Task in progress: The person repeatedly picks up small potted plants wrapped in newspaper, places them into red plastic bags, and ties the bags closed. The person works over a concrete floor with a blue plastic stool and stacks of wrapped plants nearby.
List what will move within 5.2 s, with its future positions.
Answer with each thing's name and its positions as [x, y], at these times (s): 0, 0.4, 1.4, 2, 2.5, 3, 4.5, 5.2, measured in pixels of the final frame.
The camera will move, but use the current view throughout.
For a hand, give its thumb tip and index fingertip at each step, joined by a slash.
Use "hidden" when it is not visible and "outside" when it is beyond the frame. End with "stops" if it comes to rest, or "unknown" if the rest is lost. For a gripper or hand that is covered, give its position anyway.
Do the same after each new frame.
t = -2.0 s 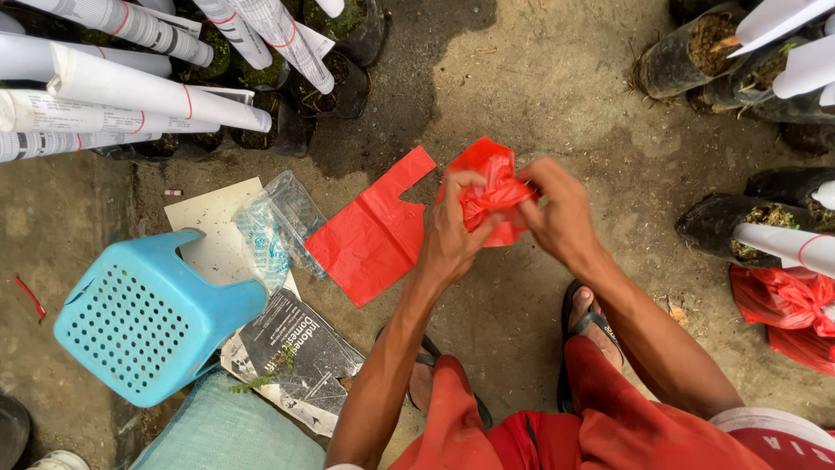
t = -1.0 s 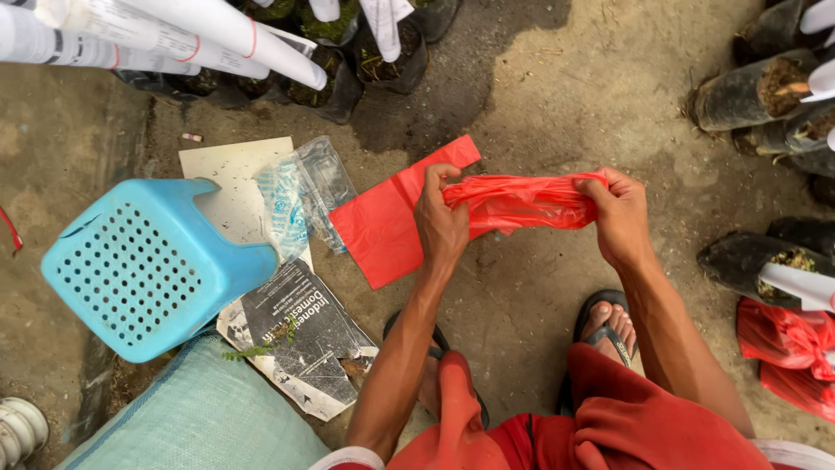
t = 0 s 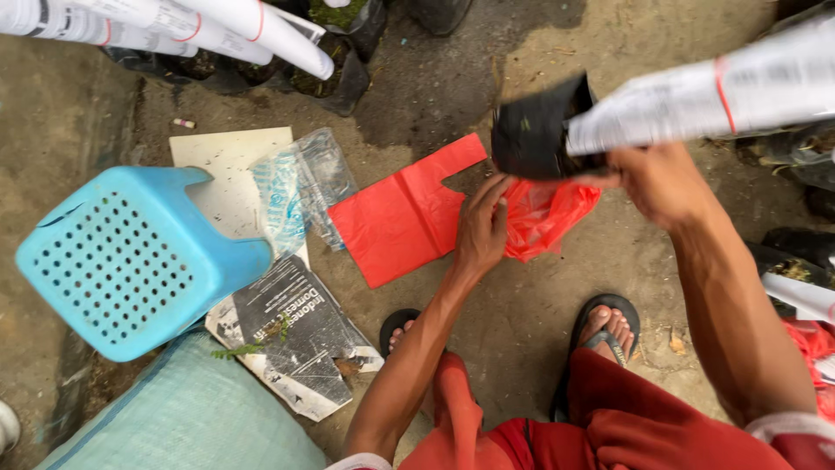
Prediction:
red plastic bag: [545, 215] [548, 184] [568, 178] [577, 169] [590, 171] [595, 171] [577, 178] [583, 182]
paper-wrapped potted plant with pointed leaf: [594, 124] [590, 152] [627, 151] [644, 146] [675, 142] [672, 137] [664, 155] [675, 159]
left hand: [501, 200]/[508, 175] [515, 179]/[524, 154] [509, 171]/[503, 178] [538, 156]/[520, 162] [601, 204]/[636, 191] [586, 192]/[623, 165] [585, 196]/[587, 183] [602, 212]/[597, 189]
right hand: [600, 149]/[585, 140] [601, 194]/[607, 204] [654, 148]/[638, 158] [659, 152]/[663, 144] [634, 211]/[652, 212] [639, 202]/[641, 199] [595, 209]/[584, 210] [612, 207]/[595, 206]

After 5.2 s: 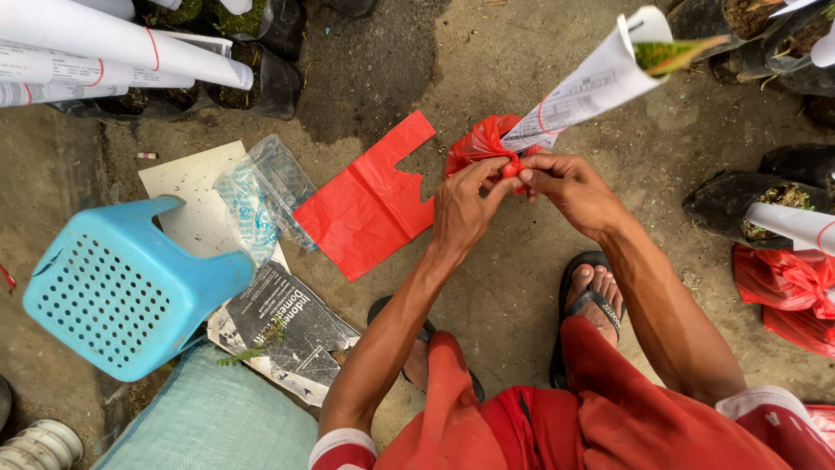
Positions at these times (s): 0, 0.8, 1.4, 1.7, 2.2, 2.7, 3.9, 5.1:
red plastic bag: [491, 153] [496, 148] [508, 152] [497, 157] [499, 152] [511, 148] [498, 148] [675, 231]
paper-wrapped potted plant with pointed leaf: [548, 117] [543, 105] [561, 130] [551, 138] [560, 133] [573, 128] [554, 127] [812, 265]
left hand: [514, 180]/[505, 157] [463, 168]/[453, 179] [503, 176]/[502, 166] [497, 171]/[500, 143] [508, 177]/[488, 171] [510, 176]/[488, 184] [499, 170]/[480, 159] [492, 183]/[502, 180]
right hand: [523, 173]/[509, 175] [557, 132]/[554, 127] [532, 187]/[536, 176] [525, 194]/[510, 187] [518, 175]/[524, 170] [519, 174]/[522, 170] [515, 170]/[512, 168] [574, 245]/[610, 207]

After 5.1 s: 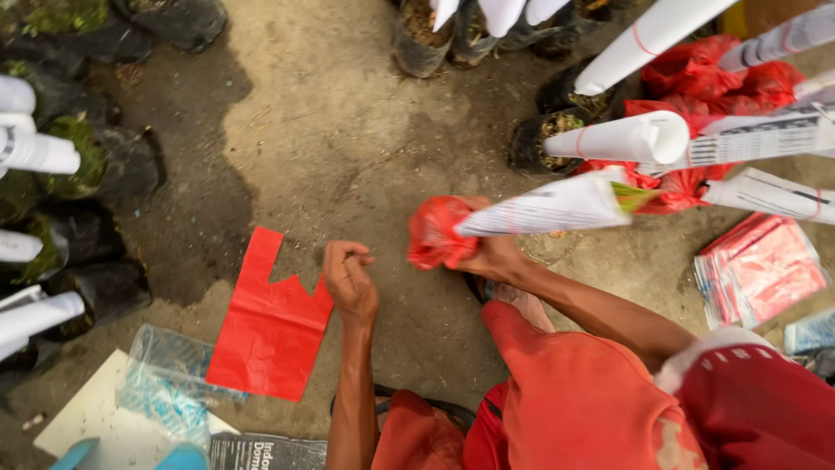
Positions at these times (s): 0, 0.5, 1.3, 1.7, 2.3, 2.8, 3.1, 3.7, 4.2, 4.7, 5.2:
red plastic bag: [441, 232] [603, 225] [554, 252] stops
paper-wrapped potted plant with pointed leaf: [509, 215] [663, 224] [622, 239] stops
red plastic bag: hidden hidden hidden [314, 286] [378, 248] [372, 262] [360, 254] [345, 263] [350, 250] [348, 268] [324, 261]
stack of flat red plastic bags: [270, 329] [282, 305] [309, 305] [267, 318] [225, 354] stops
left hand: [351, 249]/[360, 241] [324, 285]/[306, 275] [294, 305]/[304, 293] [244, 333]/[259, 337] [347, 286]/[321, 236] [352, 270]/[366, 264] [351, 256]/[351, 258] [338, 256]/[333, 258] [308, 274]/[290, 269] [286, 281]/[283, 266] [275, 296]/[269, 278]
right hand: [443, 259]/[451, 215] [583, 249]/[658, 231] [316, 301]/[336, 298] [307, 248]/[329, 273] [336, 249]/[349, 256] [369, 231]/[371, 241] [339, 197]/[347, 177] [353, 270]/[350, 250] [378, 209]/[379, 212] [355, 225]/[356, 229] [355, 214]/[356, 215]

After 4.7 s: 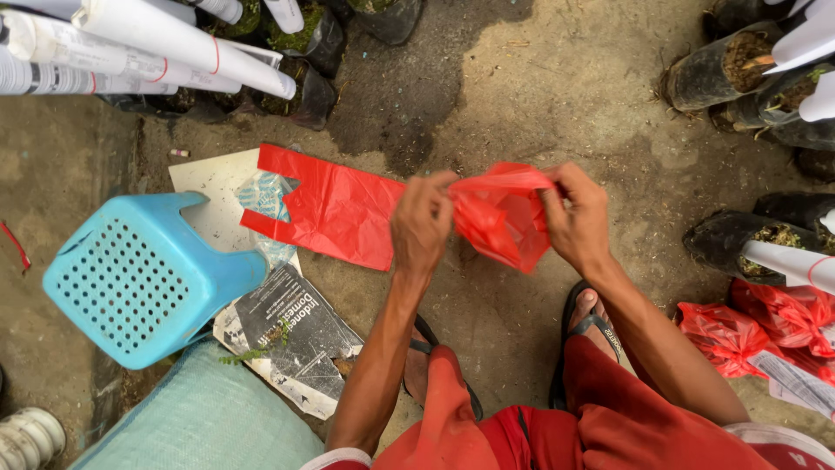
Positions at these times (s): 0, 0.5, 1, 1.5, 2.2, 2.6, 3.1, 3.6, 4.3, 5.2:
paper-wrapped plant in mossy pot: [386, 16] [386, 16] [386, 16] outside [517, 139] [511, 166] [519, 163] [479, 164] [444, 147] [429, 161]
red plastic bag: [502, 215] [484, 194] [469, 188] [464, 164] [447, 180] [434, 180] [437, 170] [450, 179] [468, 168] [457, 185]
left hand: [443, 189]/[450, 174] [415, 194]/[419, 176] [419, 189]/[403, 171] [441, 199]/[440, 190] [417, 190]/[408, 185] [435, 197]/[435, 190] [424, 178]/[424, 170] [426, 172]/[417, 170] [390, 154]/[395, 177] [444, 215]/[421, 214]
right hand: [539, 183]/[537, 188] [551, 174]/[553, 176] [523, 172]/[526, 174] outside/[408, 8] [518, 147]/[499, 136] [519, 161]/[504, 160] [523, 174]/[516, 172] [510, 159]/[504, 147] [527, 143]/[528, 155] [497, 213]/[484, 206]

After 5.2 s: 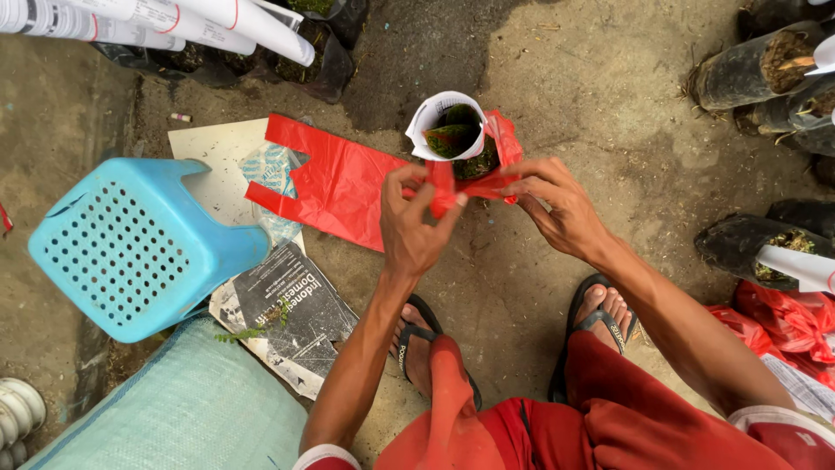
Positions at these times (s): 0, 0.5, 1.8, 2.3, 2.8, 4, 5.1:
paper-wrapped plant in mossy pot: [457, 141] [452, 125] [471, 115] [455, 134] [465, 140] [468, 133] [479, 143]
red plastic bag: [480, 170] [478, 166] [476, 156] [484, 151] [487, 156] [493, 159] [502, 175]
left hand: [465, 199]/[441, 196] [479, 178]/[480, 150] [471, 182]/[470, 168] [491, 191]/[475, 183] [462, 184]/[447, 208] [487, 187]/[471, 164] [465, 171]/[465, 151]
right hand: [518, 201]/[506, 192] [513, 205]/[505, 199] [489, 180]/[486, 198] [485, 182]/[478, 196] [507, 157]/[524, 161] [495, 179]/[499, 174] [479, 201]/[521, 124]

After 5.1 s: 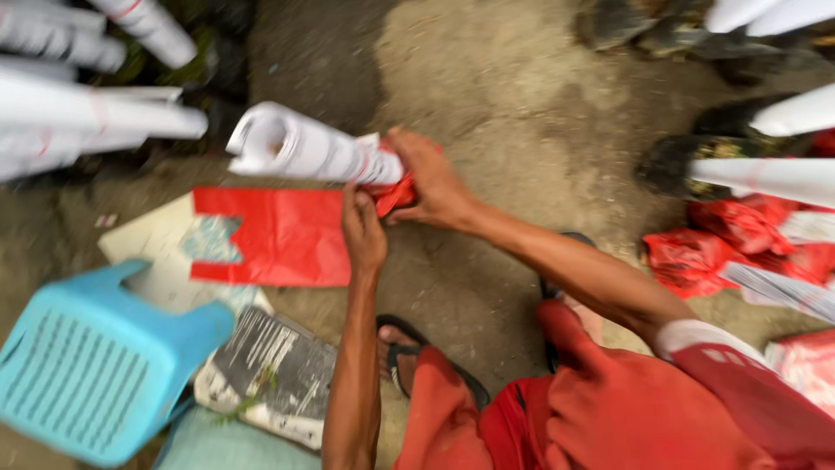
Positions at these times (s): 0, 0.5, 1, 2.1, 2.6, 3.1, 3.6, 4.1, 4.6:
paper-wrapped plant in mossy pot: [359, 162] [662, 218] [600, 274] stops
red plastic bag: [394, 183] [609, 207] [439, 333] stops
stack of flat red plastic bags: [287, 236] [287, 236] [285, 236] [338, 203] [317, 252] [261, 262] [309, 251] [278, 249] [250, 254]
red plastic bag: hidden hidden hidden hidden [371, 211] [335, 216] [377, 201] [434, 147] [438, 172]
left hand: [365, 188]/[361, 168] [356, 228]/[329, 210] [311, 241]/[309, 235] [341, 221]/[355, 219] [310, 247]/[333, 247] [273, 275]/[224, 306] [321, 259]/[309, 238] [251, 275]/[227, 282] [369, 214]/[383, 201]
right hand: [388, 212]/[391, 129] [588, 224]/[651, 201] [620, 225]/[662, 191] [376, 241]/[375, 212] [371, 218]/[374, 220] [361, 236]/[358, 232] [369, 195]/[387, 215] [490, 114]/[477, 101] [486, 152]/[499, 164]

